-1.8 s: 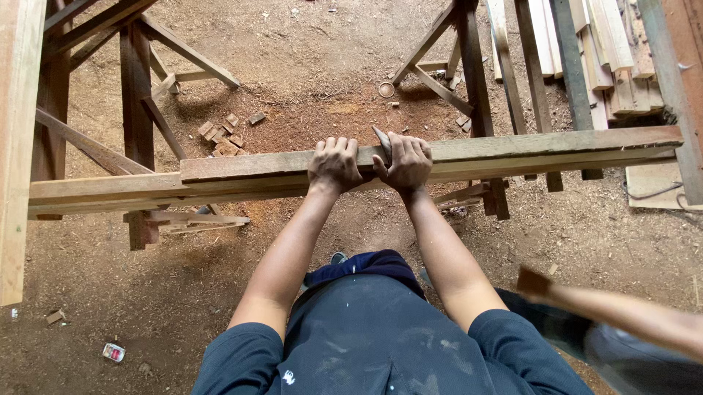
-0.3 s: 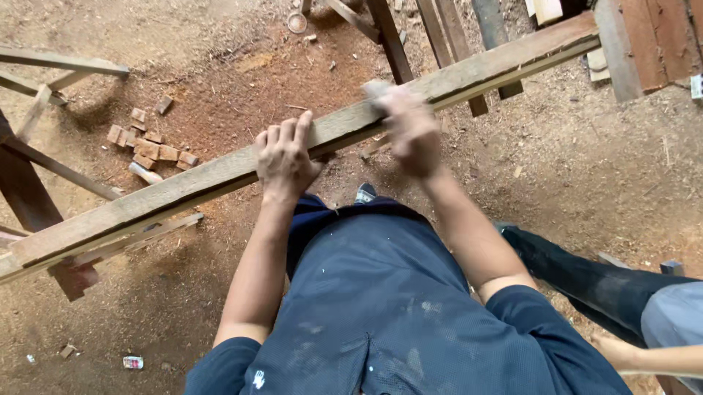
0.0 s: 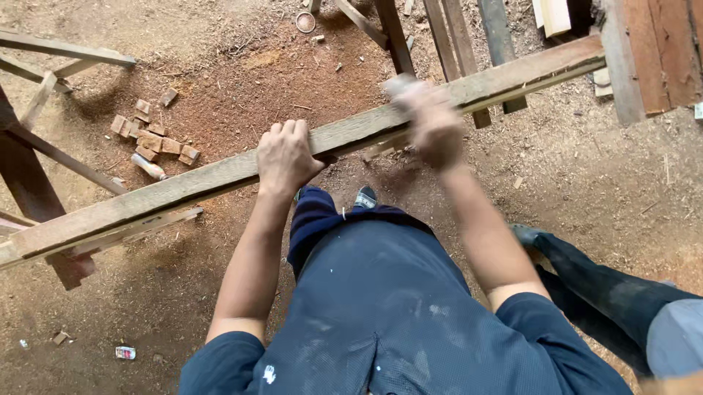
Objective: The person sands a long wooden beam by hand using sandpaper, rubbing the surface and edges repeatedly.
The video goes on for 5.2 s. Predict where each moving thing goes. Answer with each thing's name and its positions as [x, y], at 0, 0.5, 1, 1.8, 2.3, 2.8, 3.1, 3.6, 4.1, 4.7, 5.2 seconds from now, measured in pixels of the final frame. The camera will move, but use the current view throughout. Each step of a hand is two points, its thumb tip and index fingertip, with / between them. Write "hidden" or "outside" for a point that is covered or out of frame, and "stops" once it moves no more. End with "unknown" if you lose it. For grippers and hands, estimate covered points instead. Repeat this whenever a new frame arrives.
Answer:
gray-brown piece of sandpaper: [403, 92] [326, 138] [339, 132] [496, 65] [377, 98] [352, 118] [394, 88] [410, 86] [384, 100] [461, 65] [397, 85]
left hand: [318, 161]/[300, 137] [311, 135]/[296, 135] [327, 149]/[293, 136] [319, 157]/[294, 139] [321, 156]/[292, 138] [312, 154]/[289, 137] [313, 157]/[289, 135] [319, 152]/[285, 140] [312, 150]/[288, 132] [311, 156]/[281, 132] [338, 146]/[298, 124]
right hand: [410, 100]/[400, 96] [359, 144]/[337, 138] [367, 135]/[352, 127] [499, 80]/[493, 71] [388, 102]/[378, 100] [371, 125]/[359, 119] [405, 100]/[397, 88] [418, 101]/[411, 91] [389, 109]/[384, 105] [468, 79]/[465, 66] [412, 95]/[401, 88]

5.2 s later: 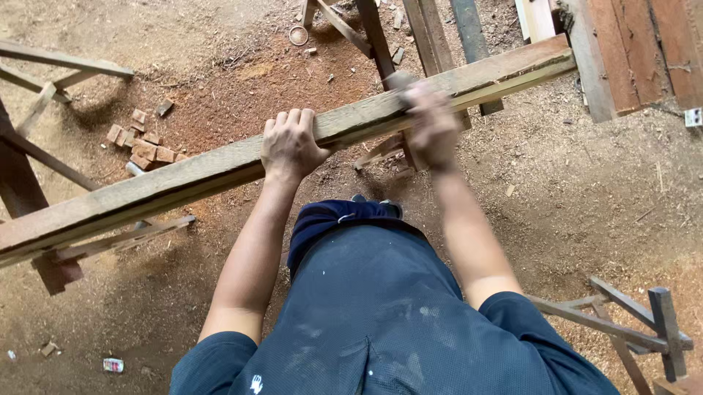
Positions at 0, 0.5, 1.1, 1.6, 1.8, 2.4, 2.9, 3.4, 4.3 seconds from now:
gray-brown piece of sandpaper: [403, 88] [405, 98] [453, 69] [432, 76] [448, 60] [414, 76] [403, 80] [338, 120] [351, 111]
left hand: [343, 146]/[306, 124] [342, 146]/[307, 125] [336, 144]/[307, 127] [342, 145]/[310, 125] [342, 147]/[310, 125] [343, 148]/[308, 131] [349, 148]/[310, 84] [338, 158]/[308, 85] [311, 129]/[306, 119]
right hand: [417, 98]/[407, 91] [418, 111]/[409, 102] [465, 77]/[457, 70] [440, 87]/[432, 83] [455, 75]/[442, 75] [423, 93]/[410, 90] [421, 93]/[418, 79] [349, 103]/[344, 92] [340, 159]/[343, 113]

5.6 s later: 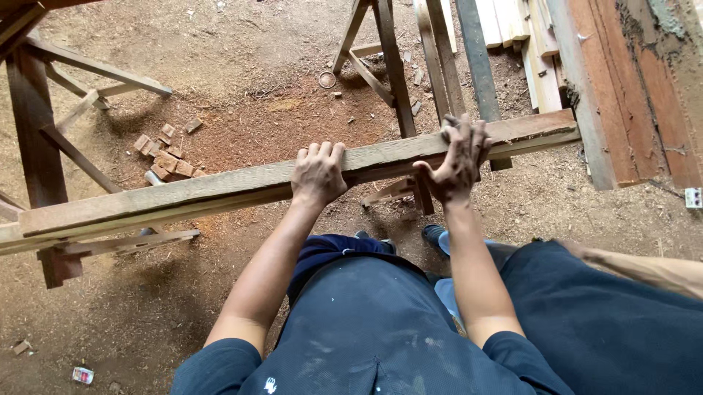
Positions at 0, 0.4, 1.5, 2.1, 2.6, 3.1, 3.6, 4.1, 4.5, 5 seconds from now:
gray-brown piece of sandpaper: [455, 128] [386, 156] [392, 154] [453, 131] [497, 116] [490, 125] [435, 134] [435, 135] [494, 140] [454, 157]
left hand: [333, 162]/[337, 151] [345, 164]/[337, 151] [336, 163]/[335, 149] [328, 158]/[333, 152] [326, 153]/[328, 142] [319, 158]/[325, 143] [324, 147]/[322, 144] [341, 172]/[316, 140] [382, 203]/[370, 140] [402, 177]/[391, 144]
right hand: [418, 163]/[447, 126] [361, 201]/[375, 152] [363, 179]/[378, 155] [419, 156]/[439, 121] [469, 145]/[488, 108] [458, 156]/[475, 114] [401, 175]/[405, 133] [404, 184]/[412, 136] [446, 179]/[453, 136] [416, 209]/[423, 164]

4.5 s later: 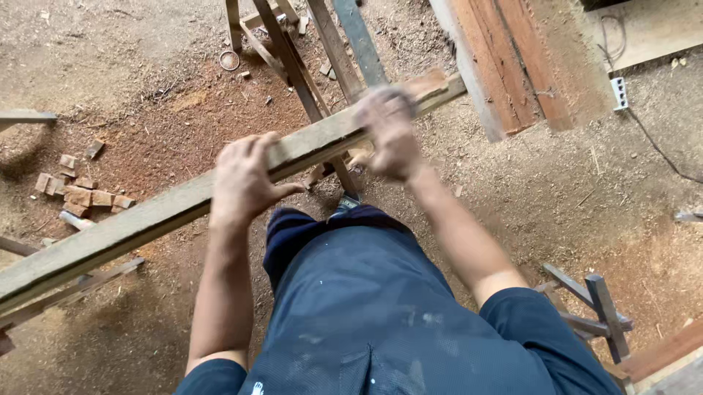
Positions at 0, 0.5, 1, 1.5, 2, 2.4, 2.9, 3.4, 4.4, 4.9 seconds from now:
gray-brown piece of sandpaper: [390, 103] [361, 129] [363, 140] [350, 130] [391, 137] [238, 186] [214, 206] hidden hidden hidden
left hand: [304, 195]/[270, 134] [318, 162]/[295, 132] [327, 167]/[299, 133] [338, 175]/[299, 112] [370, 155]/[374, 132] [244, 186]/[244, 187] [217, 216]/[225, 205] [107, 308]/[120, 277] unknown
right hand: [353, 156]/[353, 108] [338, 192]/[334, 144] [348, 200]/[349, 149] [348, 198]/[329, 153] [395, 96]/[391, 85] [374, 114]/[383, 118] [374, 112]/[388, 119] [333, 169]/[334, 151] [345, 101]/[374, 109] [351, 99]/[379, 107]

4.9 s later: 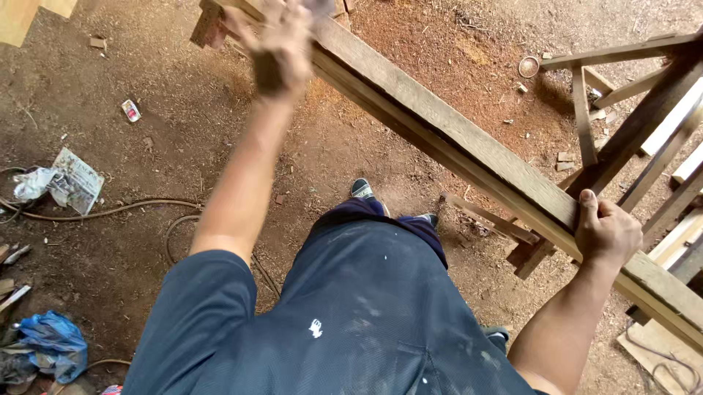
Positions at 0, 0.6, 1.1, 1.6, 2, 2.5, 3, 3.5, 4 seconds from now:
gray-brown piece of sandpaper: hidden [413, 100] [354, 55] [321, 12] [346, 36] [303, 26] [353, 42] [397, 57] [502, 125]
right hand: [590, 195]/[588, 223] [585, 192]/[581, 217] [594, 199]/[586, 230] [379, 117]/[417, 62] [365, 99]/[389, 70] [348, 127]/[374, 54] [344, 139]/[369, 74] [339, 82]/[384, 45] [461, 121]/[485, 120]

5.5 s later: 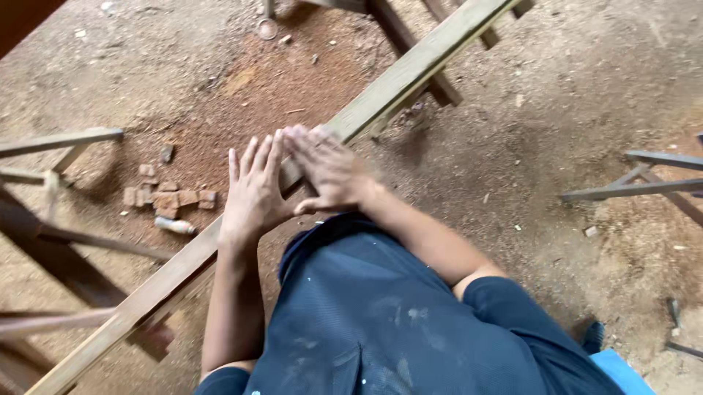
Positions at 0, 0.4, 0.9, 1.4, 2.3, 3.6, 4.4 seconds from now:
gray-brown piece of sandpaper: [299, 136] [394, 60] [423, 50] [422, 53] [420, 59] [346, 134] [440, 41]
left hand: [314, 209]/[272, 134] [308, 209]/[272, 157] [306, 188]/[275, 158] [306, 183]/[274, 159] [307, 188]/[273, 159] stops
right hand: [306, 201]/[306, 139] [358, 107]/[378, 64] [402, 50]/[405, 49] [375, 84]/[412, 30] [388, 86]/[417, 30] [343, 152]/[351, 93] [413, 62]/[445, 21]

